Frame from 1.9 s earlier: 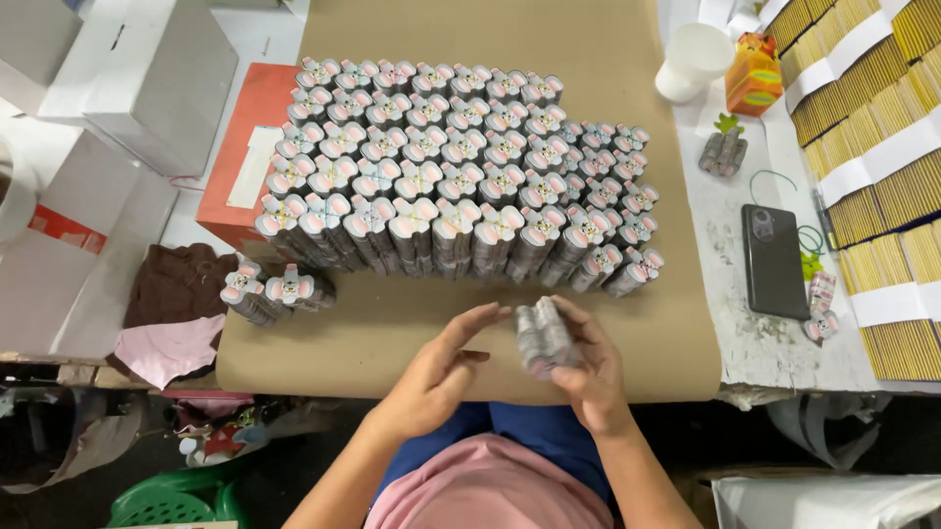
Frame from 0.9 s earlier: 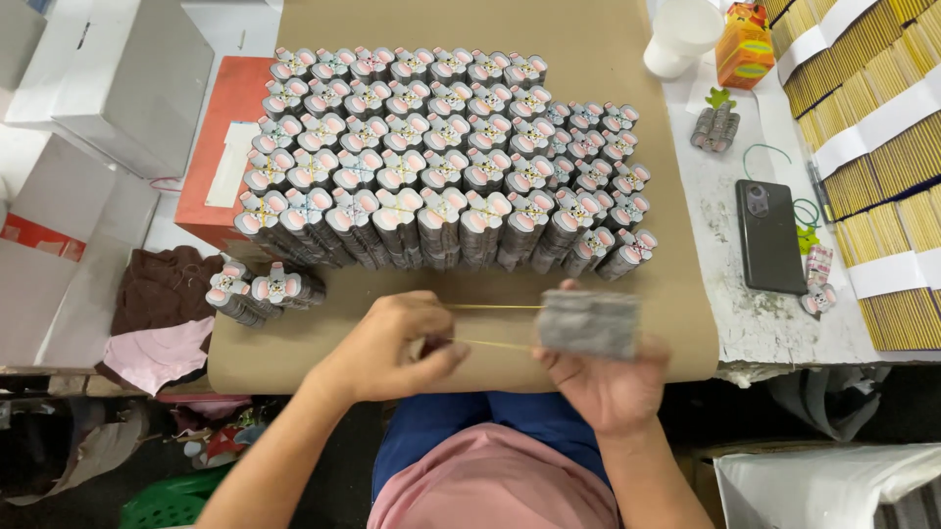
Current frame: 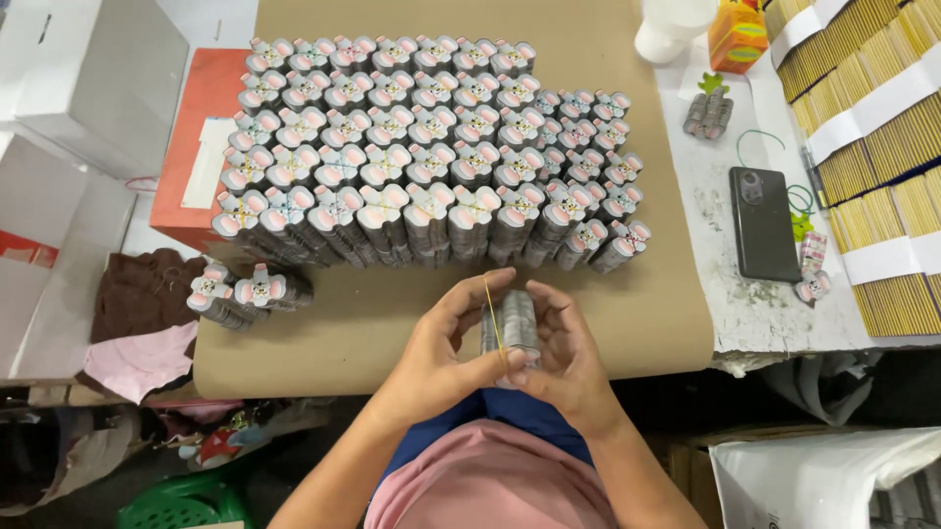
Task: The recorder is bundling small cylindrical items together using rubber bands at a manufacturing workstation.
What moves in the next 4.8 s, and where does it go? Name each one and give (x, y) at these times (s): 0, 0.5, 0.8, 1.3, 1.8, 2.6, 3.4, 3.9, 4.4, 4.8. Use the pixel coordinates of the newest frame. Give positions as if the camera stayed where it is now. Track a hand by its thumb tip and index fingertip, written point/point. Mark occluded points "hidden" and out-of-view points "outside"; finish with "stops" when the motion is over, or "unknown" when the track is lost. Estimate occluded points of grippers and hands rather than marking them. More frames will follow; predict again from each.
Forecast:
stack of mouse-shaped cutouts: (510, 332) (546, 335) (605, 146) (574, 167) stops
stack of mouse-shaped cutouts: (272, 289) (272, 289) (272, 289) (272, 289) (272, 289) (464, 306) (482, 301) (490, 317) (492, 367) (512, 333)
yellow rubber band: hidden hidden hidden hidden hidden hidden (475, 297) (489, 319) (458, 321) (465, 321)
left hand: (517, 359)/(507, 278) (522, 384)/(522, 294) (567, 291)/(577, 218) (547, 276)/(566, 214) (269, 296)/(181, 290) (434, 349)/(401, 310) (441, 325)/(437, 323) (459, 357)/(465, 360) (437, 323)/(455, 279) (469, 331)/(438, 279)
right hand: (512, 372)/(533, 283) (559, 390)/(547, 278) (625, 148)/(626, 124) (566, 163)/(555, 171) (667, 204)/(673, 176) (469, 336)/(475, 280) (455, 337)/(507, 276) (474, 361)/(518, 296) (512, 415)/(488, 327) (526, 373)/(515, 297)

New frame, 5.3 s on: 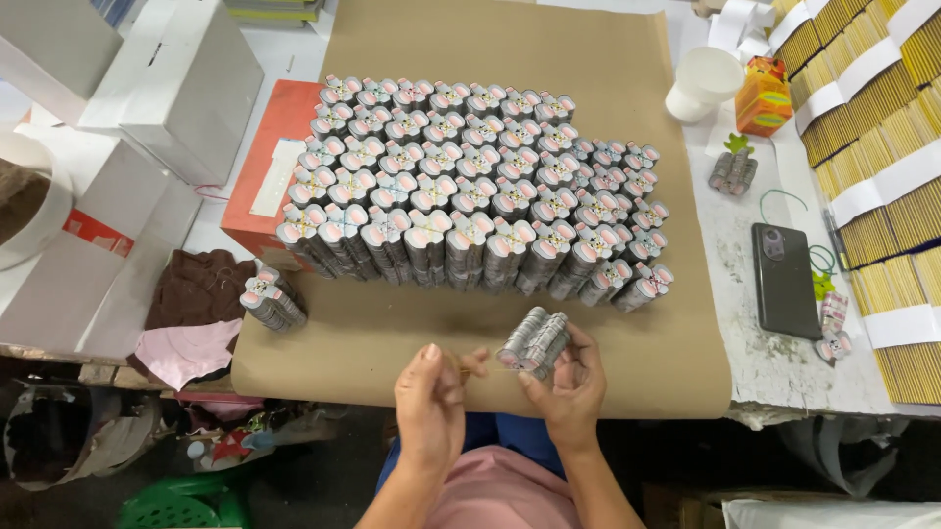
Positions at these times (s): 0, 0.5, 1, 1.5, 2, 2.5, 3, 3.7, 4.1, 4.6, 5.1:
stack of mouse-shaped cutouts: (534, 342) (535, 361) (539, 368) (509, 410) (495, 343) (499, 346) (509, 346) (507, 349) (507, 350) (517, 348) (518, 357)
yellow rubber band: (465, 370) hidden hidden hidden (441, 344) (462, 355) (464, 350) (462, 352) (462, 354) (464, 362) hidden
left hand: (432, 349)/(446, 383) (466, 342)/(461, 362) (499, 370)/(482, 361) (340, 391)/(389, 283) (478, 379)/(479, 310) (488, 382)/(494, 311) (487, 375)/(503, 309) (494, 382)/(489, 310) (500, 384)/(489, 315) (504, 385)/(496, 316) (505, 394)/(499, 318)
right hand: (522, 375)/(560, 323) (518, 394)/(560, 340) (536, 402)/(558, 341) (514, 458)/(512, 363) (490, 373)/(502, 311) (496, 381)/(517, 312) (498, 378)/(515, 295) (508, 381)/(522, 316) (513, 382)/(534, 316) (522, 382)/(533, 312) (529, 392)/(529, 322)

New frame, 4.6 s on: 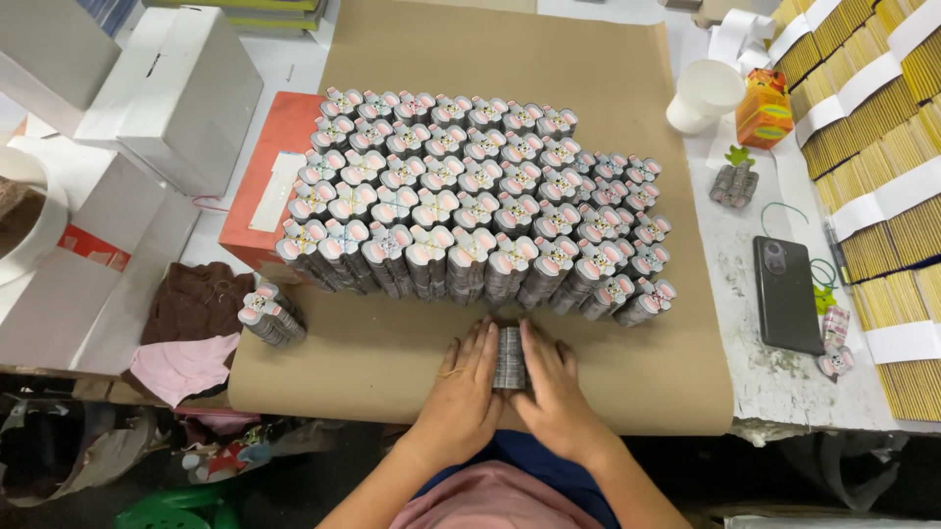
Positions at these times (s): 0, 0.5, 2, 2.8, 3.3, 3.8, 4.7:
stack of mouse-shaped cutouts: (510, 357) (511, 368) (517, 359) (519, 356) (520, 358) (557, 345) (540, 405)
yellow rubber band: (456, 373) hidden hidden (471, 364) (455, 362) (433, 359) hidden
left hand: (497, 396)/(487, 327) (497, 406)/(490, 329) (498, 403)/(493, 325) (508, 398)/(505, 327) (459, 380)/(485, 325) (486, 399)/(481, 352) (501, 435)/(480, 391)
right hand: (515, 392)/(525, 322) (521, 403)/(520, 332) (518, 393)/(522, 327) (521, 392)/(535, 326) (511, 394)/(531, 322) (568, 365)/(576, 312) (581, 417)/(532, 354)

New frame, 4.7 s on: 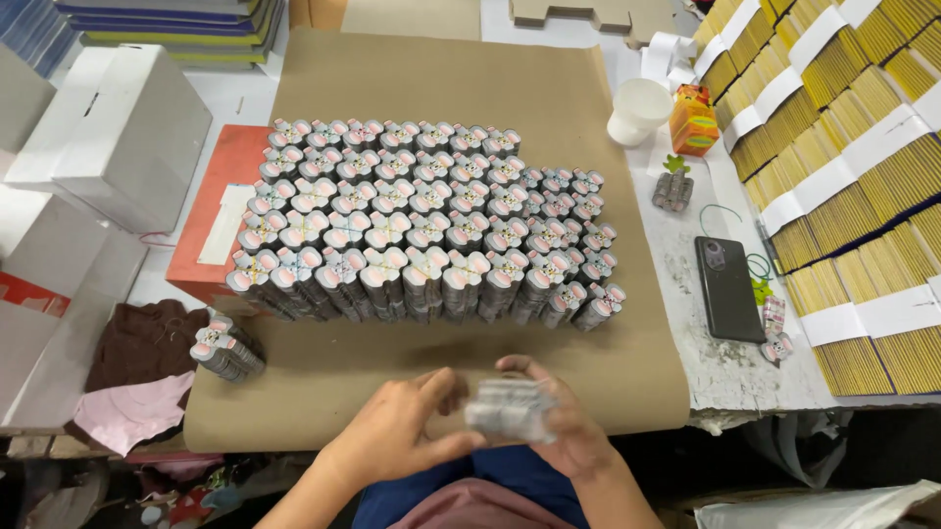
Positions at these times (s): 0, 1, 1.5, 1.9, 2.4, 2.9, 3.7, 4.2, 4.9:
stack of mouse-shaped cutouts: (512, 410) (514, 375) (497, 382) (492, 401) (493, 411) (499, 367) (497, 375) (511, 377) (556, 205)
yellow rubber band: hidden (441, 347) (484, 372) (493, 391) (494, 399) (487, 368) hidden hidden hidden
left hand: (476, 443)/(453, 402) (426, 351)/(452, 319) (509, 422)/(495, 333) (503, 431)/(507, 367) (491, 439)/(485, 386) (492, 408)/(483, 331) (485, 412)/(477, 342) (459, 409)/(464, 337) (409, 377)/(409, 356)
right hand: (550, 417)/(501, 362) (560, 385)/(501, 335) (498, 426)/(518, 332) (504, 449)/(509, 344) (500, 461)/(494, 355) (507, 417)/(514, 331) (501, 418)/(520, 348) (521, 419)/(525, 350) (569, 188)/(560, 200)

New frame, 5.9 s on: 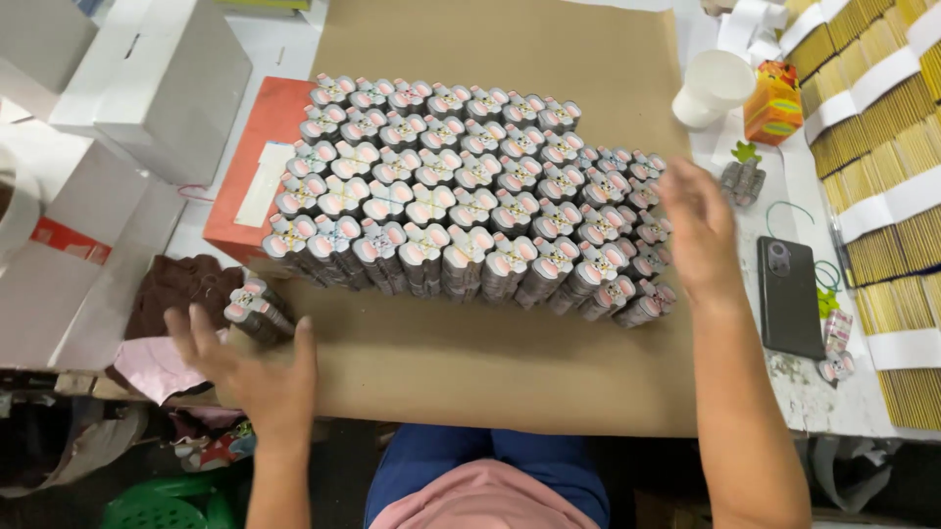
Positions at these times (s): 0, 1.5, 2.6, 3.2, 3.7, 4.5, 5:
stack of mouse-shaped cutouts: (259, 313) (501, 355) (524, 378) (522, 382) (516, 402) (540, 373) (514, 453)
yellow rubber band: hidden hidden (520, 368) (500, 413) (470, 374) (506, 418) (448, 430)
left hand: (301, 319)/(211, 303) (477, 390)/(483, 322) (486, 397)/(483, 384) (468, 409)/(468, 418) (458, 364)/(474, 321) (471, 454)/(447, 467) (375, 415)/(403, 307)
right hand: (668, 179)/(668, 162) (512, 391)/(517, 326) (498, 410)/(562, 368) (515, 413)/(554, 354) (523, 443)/(527, 364) (537, 404)/(568, 351) (533, 487)/(520, 379)

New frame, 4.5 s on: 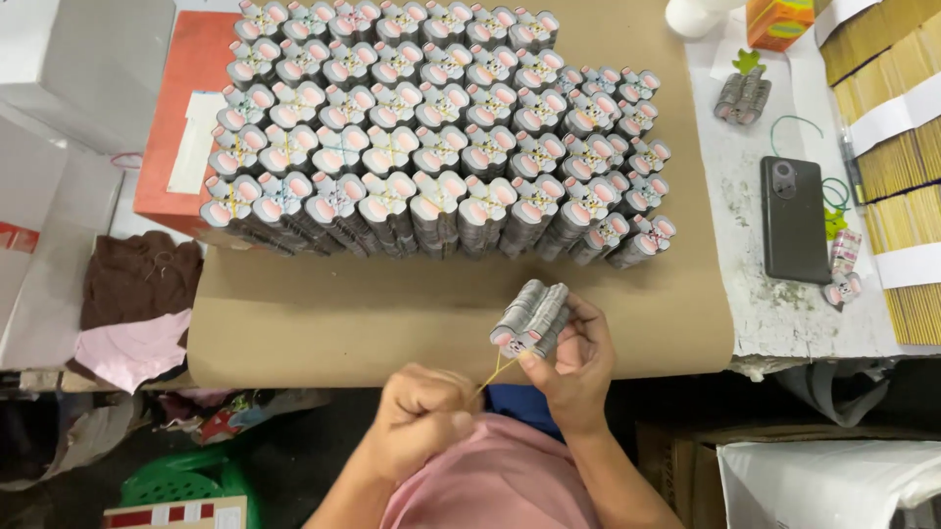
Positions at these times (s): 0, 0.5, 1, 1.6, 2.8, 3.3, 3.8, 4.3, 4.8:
stack of mouse-shaped cutouts: (531, 320) (508, 402) (513, 333) (519, 338) (532, 330) (533, 327) (533, 347) (604, 388) (574, 341)
yellow rubber band: (496, 372) (434, 392) (425, 356) (484, 343) hidden (498, 334) (501, 354) (505, 378) (481, 398)
left hand: (460, 413)/(437, 427) (349, 387)/(371, 267) (482, 402)/(439, 270) (512, 356)/(498, 285) (512, 364)/(496, 286) (527, 364)/(520, 293) (507, 386)/(498, 297) (496, 399)/(495, 402) (451, 438)/(498, 418)
right hand: (527, 355)/(557, 297) (527, 437)/(508, 331) (531, 389)/(533, 294) (520, 362)/(523, 267) (535, 367)/(545, 287) (533, 361)/(547, 290) (541, 389)/(539, 310) (640, 420)/(558, 350) (613, 370)/(561, 310)

